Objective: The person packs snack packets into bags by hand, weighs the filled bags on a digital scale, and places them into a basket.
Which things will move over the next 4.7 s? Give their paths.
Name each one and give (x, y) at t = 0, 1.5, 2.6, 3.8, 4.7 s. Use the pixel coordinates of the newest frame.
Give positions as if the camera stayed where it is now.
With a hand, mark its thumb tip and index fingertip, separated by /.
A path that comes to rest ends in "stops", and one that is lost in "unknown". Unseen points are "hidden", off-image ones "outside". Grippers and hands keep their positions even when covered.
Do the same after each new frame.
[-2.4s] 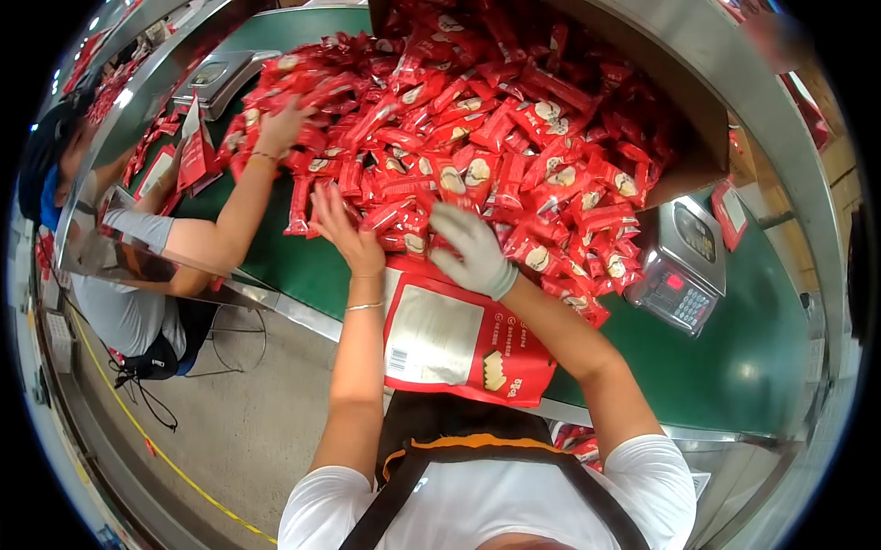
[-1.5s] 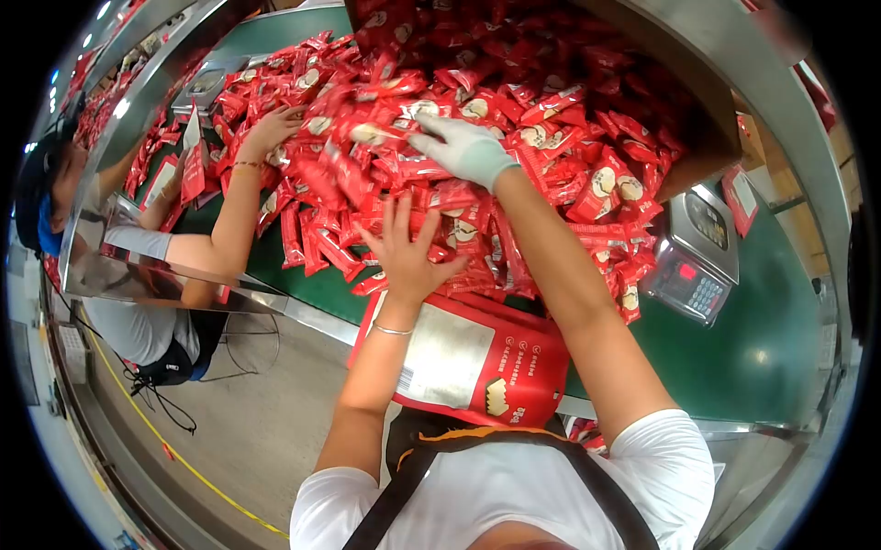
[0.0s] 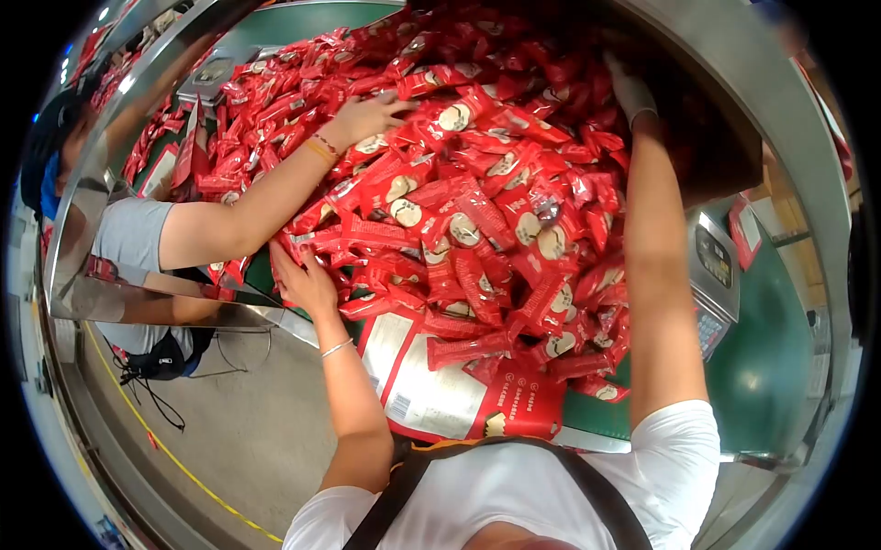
heap of red snack packets: (461, 206) (482, 196) (464, 183) (470, 201) (482, 224)
left hand: (301, 243)/(271, 234) (321, 242)/(287, 218) (321, 234)/(292, 216) (304, 242)/(278, 220) (448, 372)/(455, 320)
right hand: (601, 60)/(611, 65) (526, 98)/(523, 92) (561, 103)/(562, 84) (546, 366)/(538, 338) (517, 387)/(506, 355)

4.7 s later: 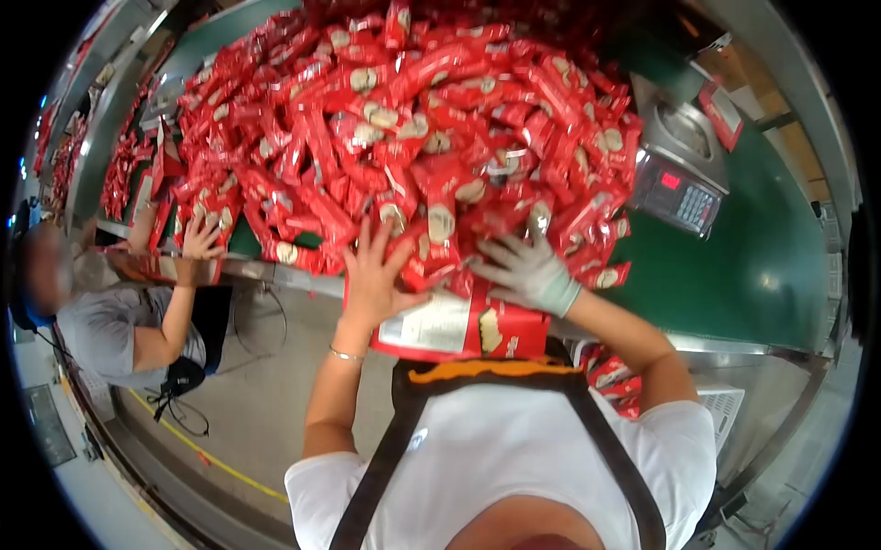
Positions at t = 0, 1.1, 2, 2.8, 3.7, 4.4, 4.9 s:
heap of red snack packets: (420, 144) (426, 104) (408, 102) (407, 109) (410, 123) (468, 123) (410, 143)
left hand: (424, 288)/(413, 234) (432, 249)/(419, 210) (408, 225)/(409, 192) (341, 174)/(343, 126) (416, 192)/(430, 166) (329, 344)/(325, 332) (369, 395)/(364, 390)
right hand: (495, 290)/(474, 259) (494, 260)/(473, 240) (496, 249)/(474, 227) (484, 218)/(477, 200) (465, 195)/(448, 170) (550, 255)/(558, 224) (441, 278)/(420, 261)

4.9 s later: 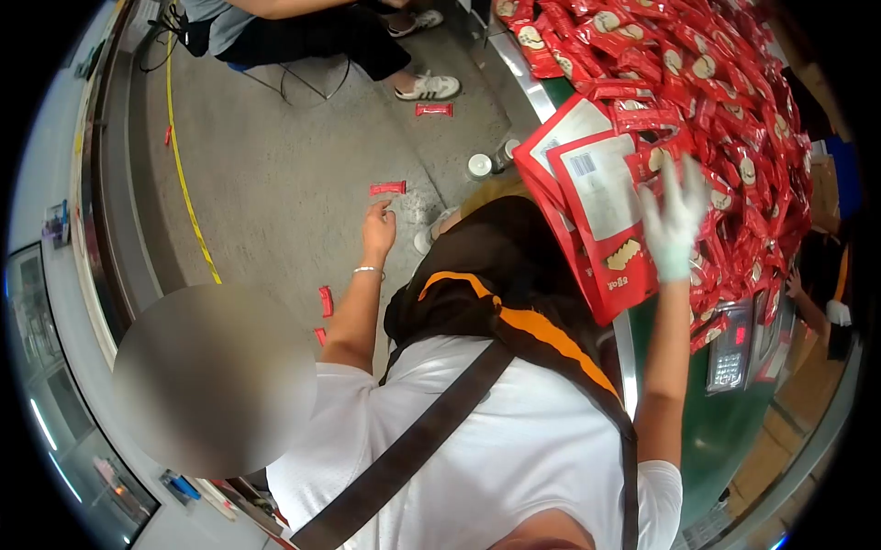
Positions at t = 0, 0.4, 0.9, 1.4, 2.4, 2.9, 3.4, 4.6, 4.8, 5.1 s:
left hand: (390, 209)/(390, 200) (403, 228)/(401, 220) (388, 248)/(388, 245) (384, 251)/(387, 252) (574, 274)/(635, 241) (619, 239)/(648, 223) (615, 229)/(649, 213) (615, 239)/(646, 206) stops
right hand: (653, 187)/(666, 158) (626, 133)/(626, 105) (673, 190)/(679, 168) (674, 217)/(685, 194) (677, 252)/(686, 223) (673, 330)/(704, 330) (655, 290)/(659, 298) (634, 257)/(631, 238) (632, 255)/(629, 238) (626, 256)/(621, 240)

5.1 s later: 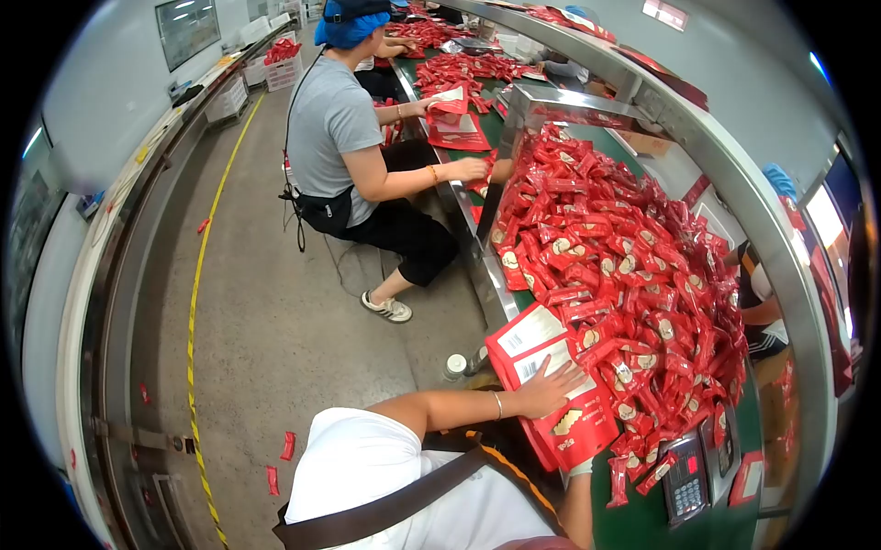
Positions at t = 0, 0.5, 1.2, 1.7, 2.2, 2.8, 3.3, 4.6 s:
red snack packet: (618, 480) (618, 480) (618, 480) (618, 480) (618, 480) (631, 452) (601, 453) hidden
left hand: (561, 398)/(585, 372) (596, 378)/(603, 372) (589, 365)/(597, 353) (598, 389)/(597, 385) (579, 386)/(597, 366) (579, 386)/(596, 361) (581, 386)/(596, 360) (582, 392)/(596, 376)
right hand: (571, 416)/(569, 406) (590, 415)/(580, 400) (591, 421)/(584, 407) (582, 421)/(576, 410) (565, 418)/(562, 408) (626, 470)/(643, 452) (606, 472)/(622, 450) (627, 391)/(628, 369)

